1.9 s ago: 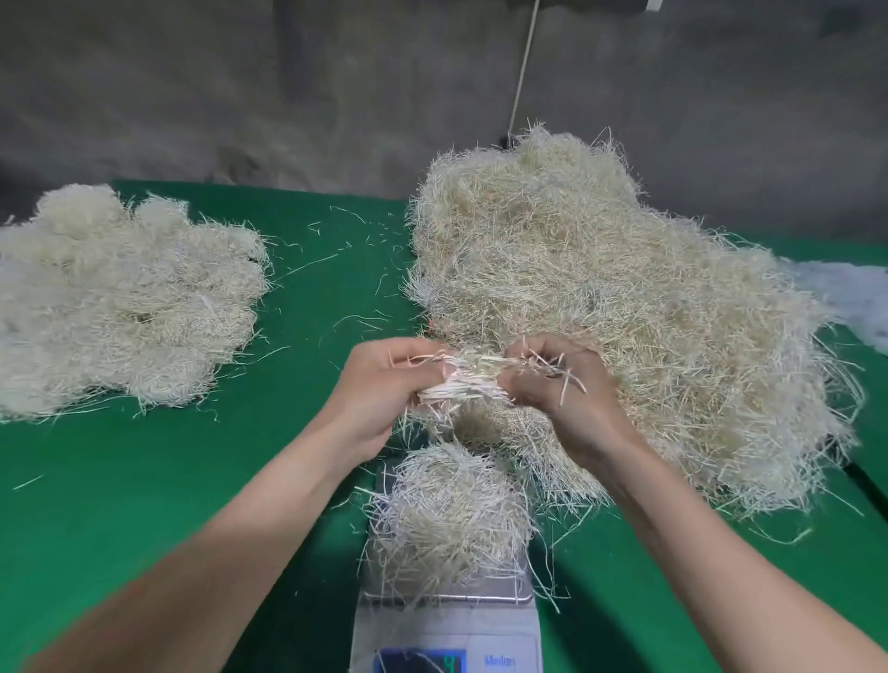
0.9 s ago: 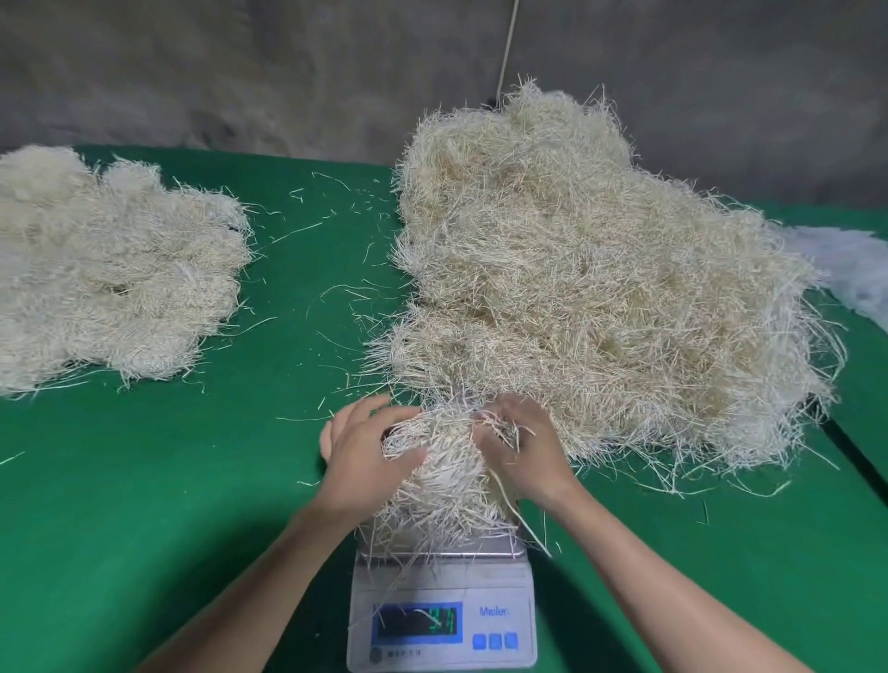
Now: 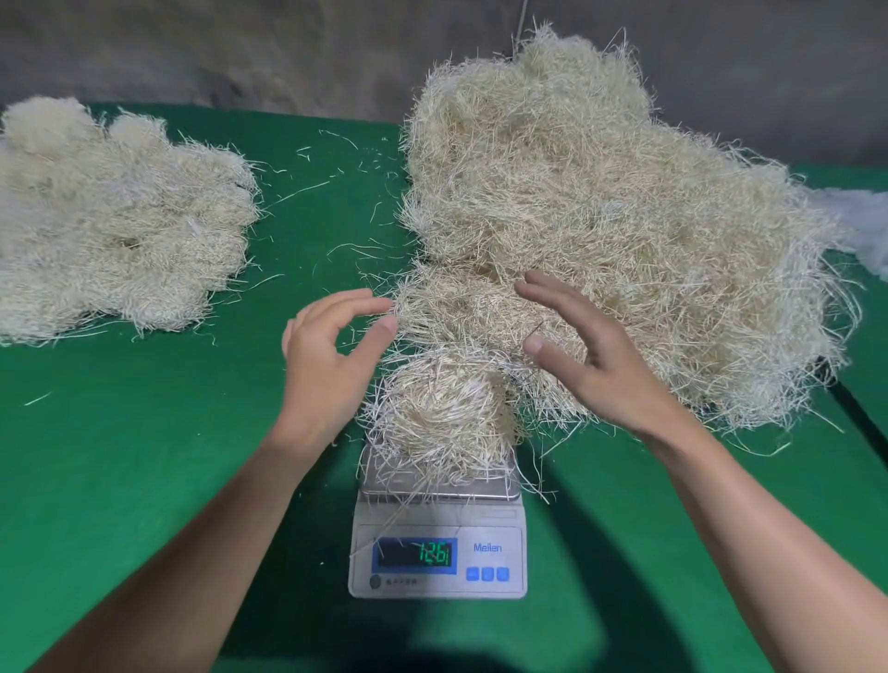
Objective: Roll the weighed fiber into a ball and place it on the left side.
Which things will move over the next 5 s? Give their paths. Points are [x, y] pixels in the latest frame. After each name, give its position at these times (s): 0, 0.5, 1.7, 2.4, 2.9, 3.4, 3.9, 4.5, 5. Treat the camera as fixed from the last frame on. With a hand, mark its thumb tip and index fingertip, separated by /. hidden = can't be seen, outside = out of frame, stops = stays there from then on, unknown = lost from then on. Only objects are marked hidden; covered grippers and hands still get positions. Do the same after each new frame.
ball of pale straw fiber: [441, 416] [441, 416] [448, 310] [509, 265] [519, 291] [509, 294] [541, 265] [542, 290] [532, 293]
left hand: [387, 315]/[392, 297] [393, 312]/[402, 310] [467, 235]/[467, 265] [493, 218]/[523, 231] [495, 241]/[517, 261] [474, 231]/[452, 249] [532, 225]/[531, 251] [527, 252]/[535, 275] [514, 224]/[491, 235]
right hand: [522, 337]/[511, 280] [526, 330]/[514, 281] [459, 333]/[447, 272] [509, 252]/[504, 249] [529, 249]/[521, 261] [545, 279]/[550, 233] [565, 246]/[566, 221] [556, 261]/[540, 267] [592, 229]/[582, 226]

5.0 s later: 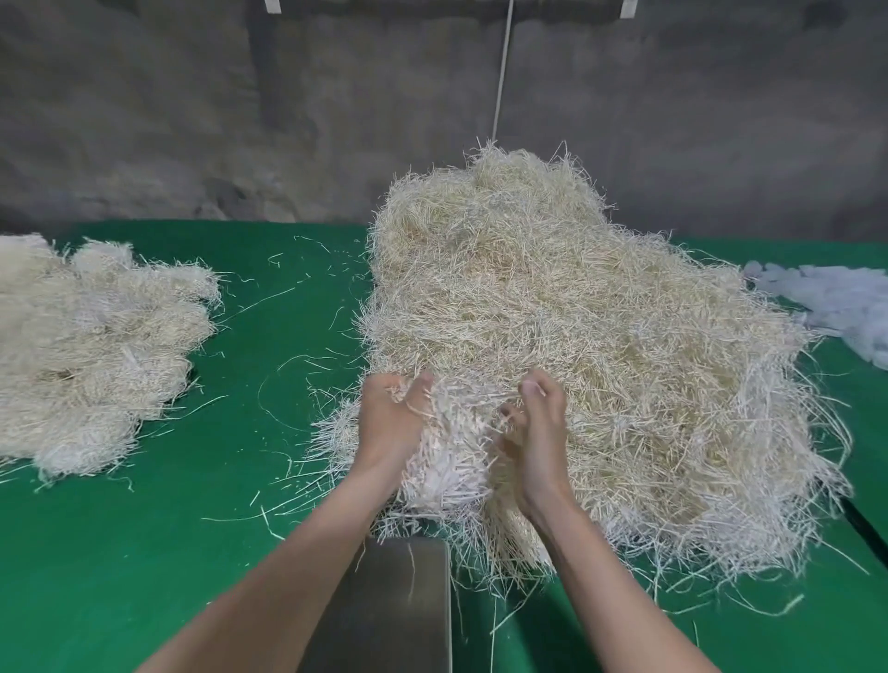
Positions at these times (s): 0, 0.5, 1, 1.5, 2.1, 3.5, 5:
ball of pale straw fiber: [452, 444] [472, 392] [426, 419] [443, 430] [440, 399] [445, 404] [469, 429]
left hand: [427, 367]/[410, 373] [454, 357]/[453, 370] [416, 357]/[443, 370] [413, 325]/[432, 356] [423, 369]/[441, 375] [439, 356]/[450, 375] [441, 381]/[469, 401]
right hand: [510, 373]/[506, 363] [518, 328]/[507, 340] [442, 387]/[437, 425] [452, 367]/[460, 348] [456, 399]/[441, 441] [468, 386]/[445, 408] [495, 385]/[467, 402]

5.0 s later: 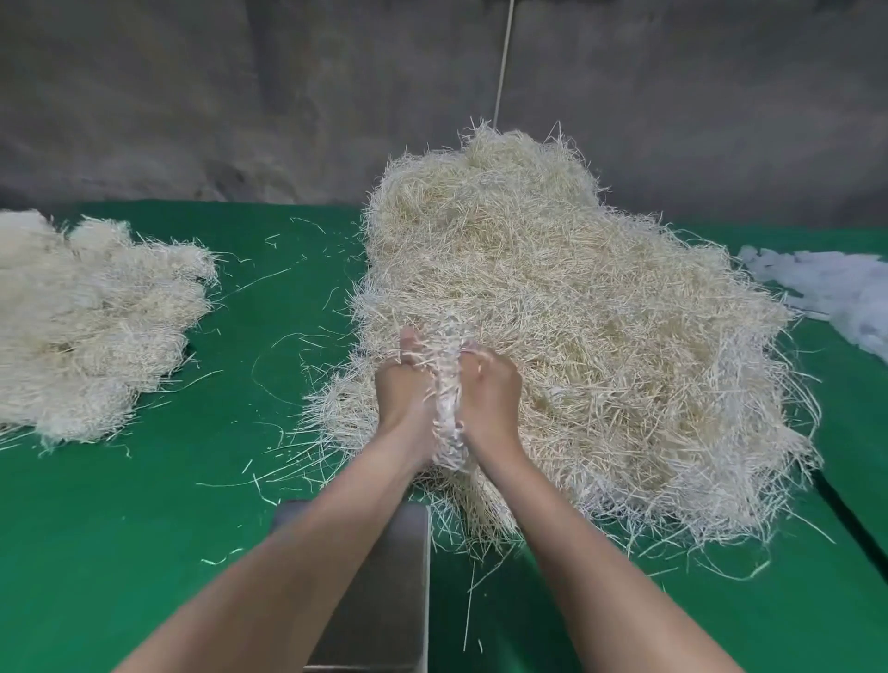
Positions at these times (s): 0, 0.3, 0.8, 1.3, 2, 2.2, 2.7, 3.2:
ball of pale straw fiber: [445, 395] [444, 413] [452, 420] [474, 408] [456, 432] [470, 432] [450, 426] [397, 422]
left hand: [421, 350]/[446, 369] [428, 368]/[436, 374] [425, 321]/[442, 336] [441, 352]/[453, 388] [388, 342]/[400, 364] [448, 384]/[445, 411] [453, 351]/[439, 383] [377, 366]/[388, 350]
right hand: [471, 353]/[442, 369] [466, 379]/[440, 392] [474, 338]/[466, 325] [504, 348]/[478, 363] [485, 374]/[507, 396] [488, 389]/[509, 397] [461, 360]/[488, 346] [369, 434]/[399, 366]

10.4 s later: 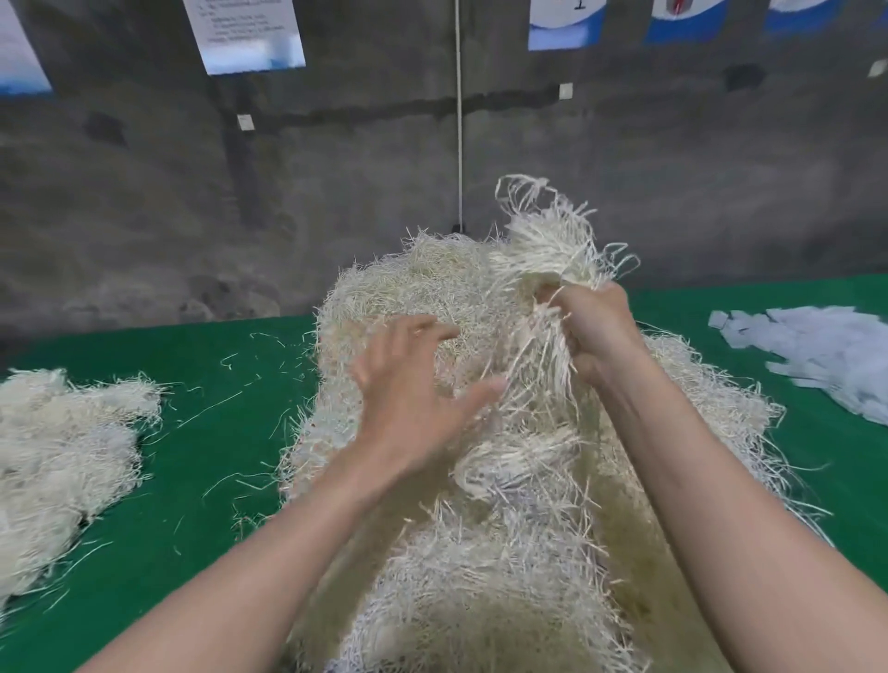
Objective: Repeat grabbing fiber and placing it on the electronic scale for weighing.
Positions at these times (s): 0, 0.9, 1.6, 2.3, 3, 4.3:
loose bunch of pale straw fiber: [544, 298] [512, 347] [456, 364] [409, 346] [443, 384] [325, 304]
left hand: [507, 380]/[465, 322] [467, 402]/[387, 321] [483, 356]/[443, 346] [438, 316]/[410, 314] [373, 377]/[392, 379] [335, 312]/[319, 312]
right hand: [531, 297]/[569, 286] [493, 375]/[539, 331] [419, 350]/[418, 352] [487, 475]/[489, 395] [485, 454]/[487, 423] [532, 485]/[528, 470]

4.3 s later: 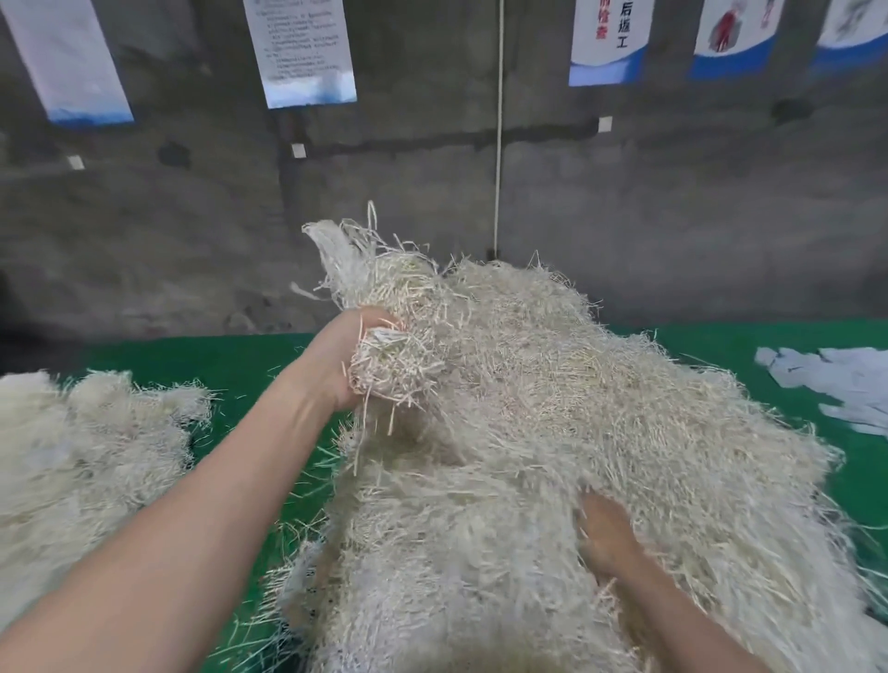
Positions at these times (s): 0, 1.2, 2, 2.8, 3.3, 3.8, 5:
loose bunch of pale straw fiber: [393, 326] [405, 349] [489, 350] [446, 391] [309, 512] outside [241, 669]
left hand: [398, 333]/[389, 334] [392, 380]/[400, 384] [460, 394]/[456, 413] [328, 378]/[351, 390] [332, 493]/[354, 496] [228, 656]/outside [226, 643]/[292, 636]
right hand: [573, 514]/[568, 498] [521, 498]/[515, 504] [534, 310]/[497, 328] [532, 399]/[551, 354] [296, 533]/[304, 436] outside [231, 637]/[292, 616]

